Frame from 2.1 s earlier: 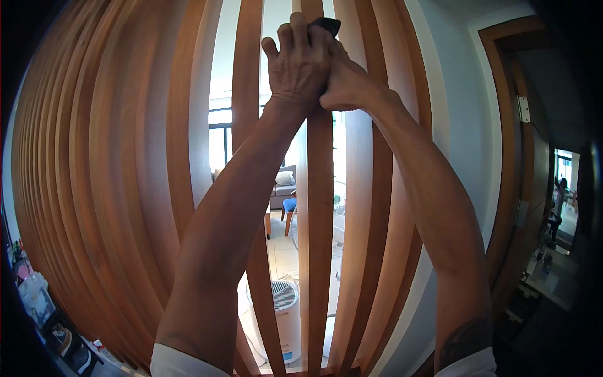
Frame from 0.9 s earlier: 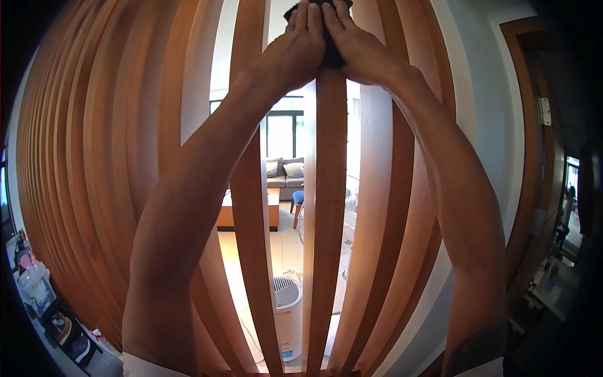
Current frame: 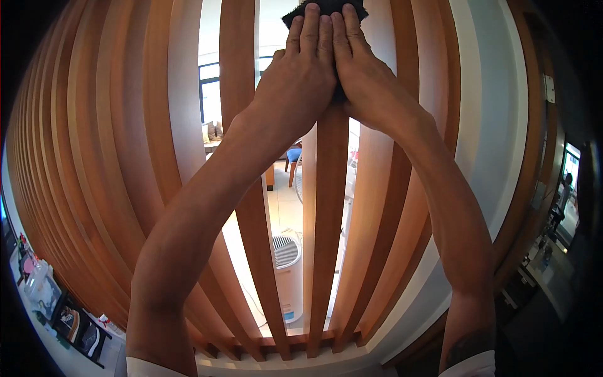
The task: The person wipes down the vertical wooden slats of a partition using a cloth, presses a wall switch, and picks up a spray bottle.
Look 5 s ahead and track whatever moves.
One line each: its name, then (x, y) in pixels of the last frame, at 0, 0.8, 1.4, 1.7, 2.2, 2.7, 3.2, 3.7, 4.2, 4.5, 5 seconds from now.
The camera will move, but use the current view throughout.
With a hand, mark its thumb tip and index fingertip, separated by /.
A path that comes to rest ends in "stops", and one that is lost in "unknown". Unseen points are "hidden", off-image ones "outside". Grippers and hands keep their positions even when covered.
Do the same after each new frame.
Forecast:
dark cleaning cloth: (326, 21) (354, 73) (356, 110) (353, 159) (353, 209) (342, 263) (343, 283) (346, 311) (338, 330) (329, 340) (327, 354)
left hand: (314, 68)/(333, 22) (300, 110)/(346, 76) (308, 133)/(349, 107) (303, 179)/(345, 159) unknown
right hand: (337, 82)/(335, 20) (300, 134)/(348, 90) (286, 156)/(343, 124) (275, 181)/(337, 171) (259, 215)/(327, 213) (261, 265)/(306, 254) (272, 284)/(316, 281) (293, 311)/(330, 311) (295, 329)/(328, 329) (291, 343)/(316, 338) (305, 355)/(330, 352)

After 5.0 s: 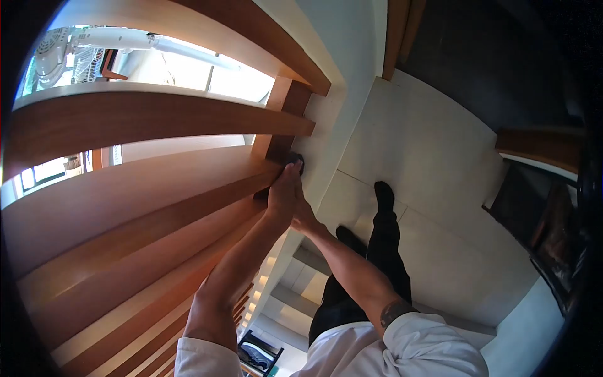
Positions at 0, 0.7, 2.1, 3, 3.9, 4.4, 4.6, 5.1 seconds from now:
dark cleaning cloth: (295, 162) (338, 230) hidden hidden hidden hidden hidden (214, 356)
left hand: (291, 190)/(296, 168) (329, 241)/(329, 238) unknown
right hand: (274, 202)/(287, 171) (333, 239)/(335, 232) unknown

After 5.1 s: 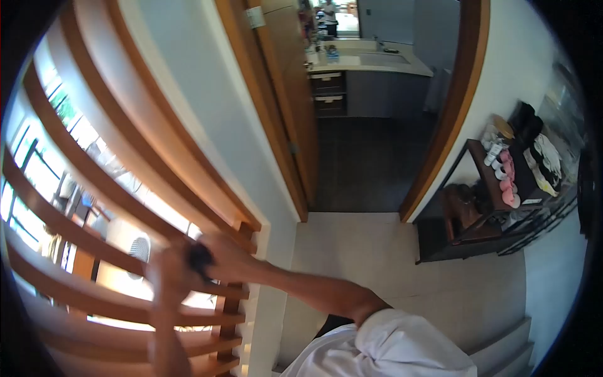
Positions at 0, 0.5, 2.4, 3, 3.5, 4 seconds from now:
dark cleaning cloth: (199, 259) (413, 240) hidden (344, 193) (341, 236) (323, 280)
left hand: (193, 264)/(191, 254) (282, 320)/(278, 318) (466, 82)/(472, 76) (463, 126)/(468, 129) (427, 221)/(427, 227) (424, 293)/(423, 294)
right hand: (203, 264)/(194, 249) (413, 231)/(416, 234) (365, 190)/(359, 198) (350, 196)/(344, 202) (344, 240)/(339, 241) (312, 291)/(317, 285)

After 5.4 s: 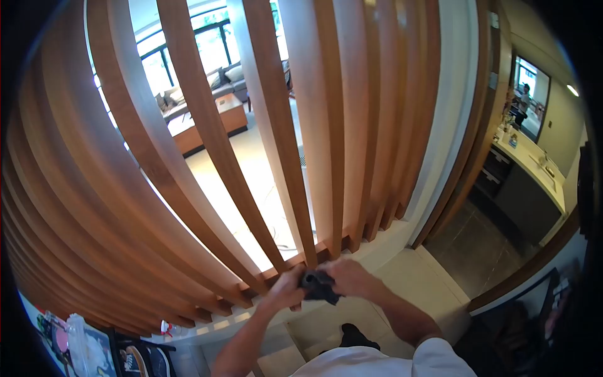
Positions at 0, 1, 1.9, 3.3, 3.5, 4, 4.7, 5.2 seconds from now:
dark cleaning cloth: (318, 286) (346, 168) (369, 174) outside outside outside outside outside
left hand: (309, 287)/(310, 277) (331, 170)/(336, 153) (371, 102)/(366, 102) outside outside outside outside outside
right hand: (331, 284)/(320, 275) (358, 159)/(343, 153) (380, 167)/(367, 162) outside outside outside outside outside

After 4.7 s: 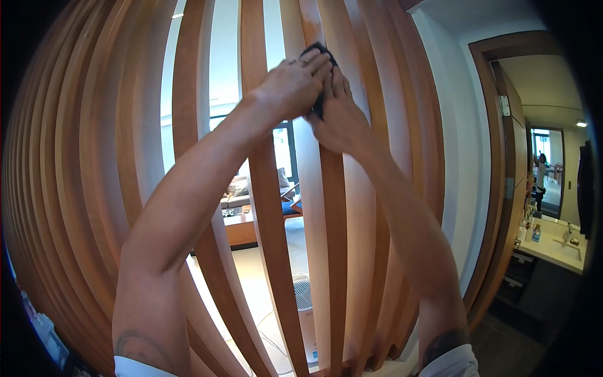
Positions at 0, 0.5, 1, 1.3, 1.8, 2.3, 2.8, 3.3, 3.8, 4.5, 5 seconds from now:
dark cleaning cloth: (320, 64) (318, 15) (339, 112) (346, 188) (351, 311) (344, 355) (339, 376) outside outside (236, 157) (268, 213)
left hand: (306, 93)/(329, 63) (313, 28)/(323, 13) (310, 145)/(341, 113) (312, 222)/(342, 192) (330, 325)/(351, 308) (326, 365)/(344, 358) outside outside outside (224, 181)/(244, 160) (245, 239)/(270, 225)
right hand: (307, 109)/(333, 69) (308, 44)/(318, 17) (325, 169)/(338, 134) (315, 241)/(340, 209) (316, 333)/(341, 320) (316, 365)/(341, 360) outside outside outside (224, 207)/(242, 173) (242, 257)/(268, 234)

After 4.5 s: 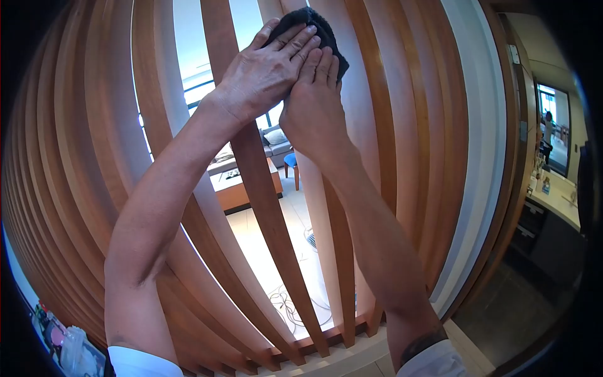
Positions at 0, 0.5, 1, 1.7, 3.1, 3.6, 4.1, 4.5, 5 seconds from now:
dark cleaning cloth: (313, 36) (346, 96) (364, 141) (373, 191) (361, 310) (357, 332) (361, 336) outside (231, 139)
left hand: (294, 65)/(320, 40) (317, 130)/(347, 110) (337, 170)/(363, 152) (349, 222)/(373, 203) (341, 319)/(361, 315) (341, 345)/(355, 339) (352, 351)/(355, 346) outside (210, 158)/(214, 96)
right hand: (294, 92)/(320, 51) (312, 154)/(345, 120) (320, 184)/(361, 162) (328, 231)/(369, 211) (336, 325)/(355, 315) (335, 344)/(353, 336) (351, 348)/(357, 343) outside (247, 155)/(231, 122)

